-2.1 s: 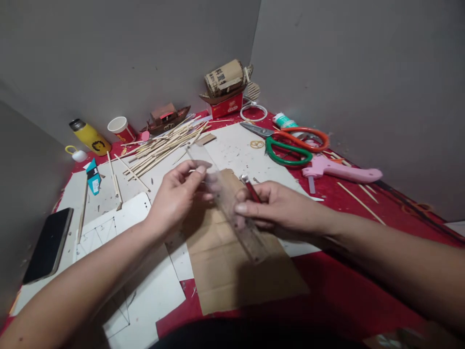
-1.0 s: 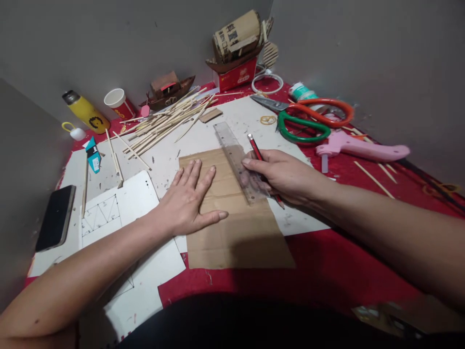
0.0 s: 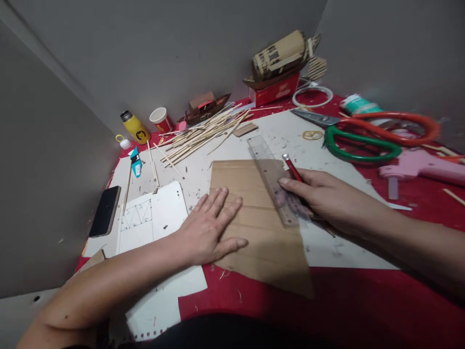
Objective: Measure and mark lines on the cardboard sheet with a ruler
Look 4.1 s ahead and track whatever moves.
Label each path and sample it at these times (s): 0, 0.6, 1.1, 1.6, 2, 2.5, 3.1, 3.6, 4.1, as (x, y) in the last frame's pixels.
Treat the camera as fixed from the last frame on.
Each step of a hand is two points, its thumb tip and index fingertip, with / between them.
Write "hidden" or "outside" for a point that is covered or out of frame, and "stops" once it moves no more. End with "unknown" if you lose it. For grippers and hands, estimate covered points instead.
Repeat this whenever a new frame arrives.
brown cardboard sheet: (256, 221) (237, 203) (225, 268) (253, 217) (259, 154) (221, 183) (182, 169) (170, 165) (161, 167)
clear plastic ruler: (272, 180) (284, 167) (304, 232) (299, 227) (295, 224) (290, 220) stops
red pencil: (304, 189) (313, 178) (318, 176) hidden hidden hidden (307, 168) (294, 195) (294, 195)
large scissors with green and orange handles: (352, 133) (352, 133) (352, 133) (352, 133) (352, 133) (352, 133) (352, 133) (341, 122) hidden
left hand: (249, 247)/(242, 201) (216, 170)/(212, 170) (185, 204)/(182, 208) (192, 164)/(200, 182) (277, 204)/(253, 199) (205, 187)/(194, 176) (169, 174)/(162, 164) (166, 173)/(160, 164) (152, 180)/(148, 165)
right hand: (273, 183)/(272, 186) (279, 170)/(287, 181) (277, 181)/(280, 188) (374, 151)/(319, 157) (388, 151)/(315, 144) (368, 186)/(307, 190) (285, 176)/(277, 151) (332, 134)/(335, 123) unknown

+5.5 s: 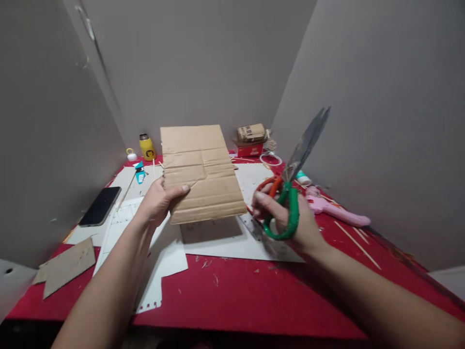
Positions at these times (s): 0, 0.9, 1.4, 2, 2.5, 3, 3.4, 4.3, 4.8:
brown cardboard sheet: (201, 173) (189, 197) (192, 204) (206, 220) (210, 222) stops
large scissors with green and orange handles: (287, 182) (266, 192) (264, 187) (268, 190) stops
thin wooden stick: hidden hidden hidden hidden hidden hidden (170, 169) (230, 201) (231, 210)
left hand: (192, 188)/(185, 176) (178, 192)/(172, 180) (183, 198)/(176, 190) (192, 194)/(188, 186) (223, 228)/(216, 206) (176, 169)/(171, 166) (173, 158)/(170, 159) (219, 196)/(224, 188) (222, 202)/(224, 191)
right hand: (253, 191)/(261, 194) (265, 195)/(272, 194) (262, 188)/(266, 181) (241, 209)/(242, 198) (244, 210)/(240, 200) (246, 207)/(245, 203) (246, 203)/(243, 196) (239, 226)/(229, 214) (241, 224)/(234, 222)

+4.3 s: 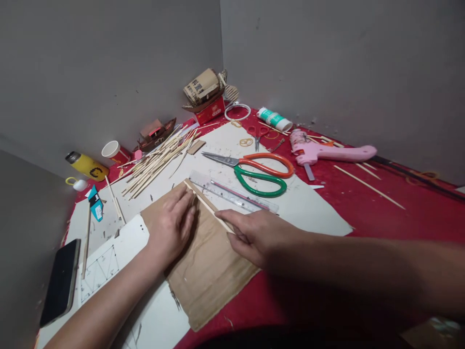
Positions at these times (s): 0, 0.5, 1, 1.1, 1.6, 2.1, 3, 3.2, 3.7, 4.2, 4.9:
brown cardboard sheet: (201, 250) (201, 250) (201, 250) (201, 250) (201, 250) (201, 250) (192, 253) (193, 251) (210, 252) stops
clear plastic ruler: (227, 195) (227, 195) (227, 195) (227, 195) (227, 195) (227, 195) (227, 195) (227, 195) (227, 195) (227, 195) (213, 180)
thin wooden stick: (209, 207) (215, 216) (218, 214) (217, 214) (218, 216) (217, 217) (214, 217) (216, 219) (216, 220) (226, 217) (229, 245)
left hand: (193, 209)/(195, 194) (200, 211)/(199, 192) (207, 214)/(199, 192) (207, 214)/(199, 192) (205, 214)/(199, 192) (212, 221)/(199, 192) (215, 226)/(198, 195) (211, 223)/(199, 196) (203, 223)/(196, 197) (199, 217)/(197, 204) (192, 213)/(197, 215)
right hand: (231, 237)/(215, 220) (233, 230)/(224, 227) (251, 250)/(259, 248) (252, 251)/(257, 249) (250, 252)/(255, 251) (250, 252)/(258, 252) (245, 292)/(222, 268) (241, 289)/(223, 275) (245, 279)/(240, 274) (247, 206)/(241, 193) (229, 187)/(237, 192)

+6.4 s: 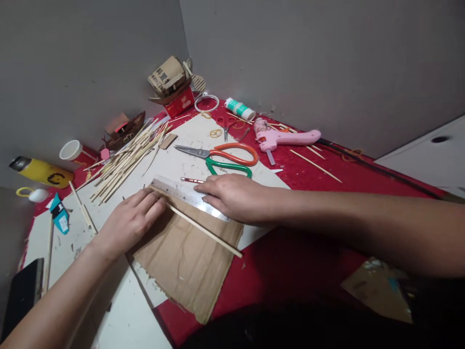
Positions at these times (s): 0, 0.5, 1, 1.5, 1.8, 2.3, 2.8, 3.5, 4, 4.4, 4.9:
clear plastic ruler: (190, 198) (197, 201) (200, 204) (200, 205) (201, 205) (200, 204) (201, 191) (199, 187) (201, 201) (199, 201) (197, 202)
thin wooden stick: (196, 225) (195, 219) (197, 217) (201, 216) (200, 217) (199, 239) (190, 274) stops
left hand: (158, 211)/(167, 205) (157, 203)/(169, 197) (177, 225)/(176, 196) (188, 235)/(180, 195) (189, 234)/(180, 195) (193, 239)/(187, 222) (202, 258)/(192, 257) (200, 254)/(191, 263) (146, 186)/(138, 180) (154, 180)/(150, 179) (153, 183)/(155, 179)
right hand: (205, 198)/(197, 198) (213, 201)/(199, 198) (212, 201)/(201, 201) (212, 202)/(201, 202) (211, 203)/(193, 191) (208, 204)/(201, 200) (211, 192)/(209, 192) (207, 192)/(203, 188) (206, 198)/(202, 201) (205, 199)/(196, 196) (202, 201)/(196, 197)

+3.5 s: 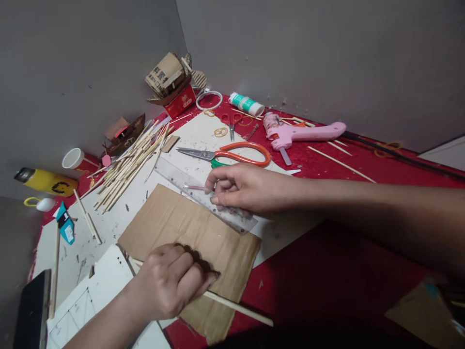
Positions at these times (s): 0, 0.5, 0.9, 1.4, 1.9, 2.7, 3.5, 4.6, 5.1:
clear plastic ruler: (205, 193) (207, 207) (204, 207) (202, 208) (204, 209) (204, 207) (203, 209) (205, 209) (201, 206)
left hand: (209, 271)/(199, 281) (147, 196)/(140, 189) (156, 188)/(152, 186) (155, 191)/(158, 186) (167, 194)/(165, 182) (167, 195)/(162, 181) (147, 196)/(161, 183) (178, 207)/(175, 188) (182, 218)/(180, 190)
right hand: (213, 200)/(209, 196) (213, 207)/(209, 209) (212, 207)/(201, 203) (209, 209)/(202, 204) (207, 210)/(200, 202) (209, 212)/(200, 204) (208, 213)/(202, 207) (223, 225)/(209, 215) (220, 231)/(215, 231)

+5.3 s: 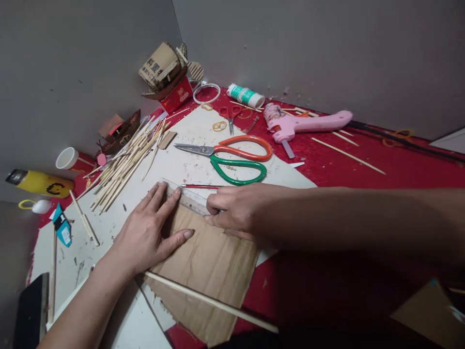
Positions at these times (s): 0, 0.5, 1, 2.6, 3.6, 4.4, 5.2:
brown cardboard sheet: (198, 259) (198, 259) (198, 259) (190, 264) (198, 247) (198, 260) (204, 269)
clear plastic ruler: (202, 205) (202, 206) (201, 207) (200, 205) (149, 171) (145, 181) (153, 180)
left hand: (189, 233)/(180, 190) (190, 234)/(180, 190) (191, 237)/(180, 191) (164, 187)/(159, 189) (76, 208)/(76, 204) (75, 214)/(82, 213) (70, 223)/(76, 225)
right hand: (226, 235)/(217, 231) (242, 230)/(217, 230) (241, 233)/(221, 234) (241, 236)/(219, 237) (220, 121)/(226, 154) (212, 145)/(212, 144) (222, 123)/(221, 140)

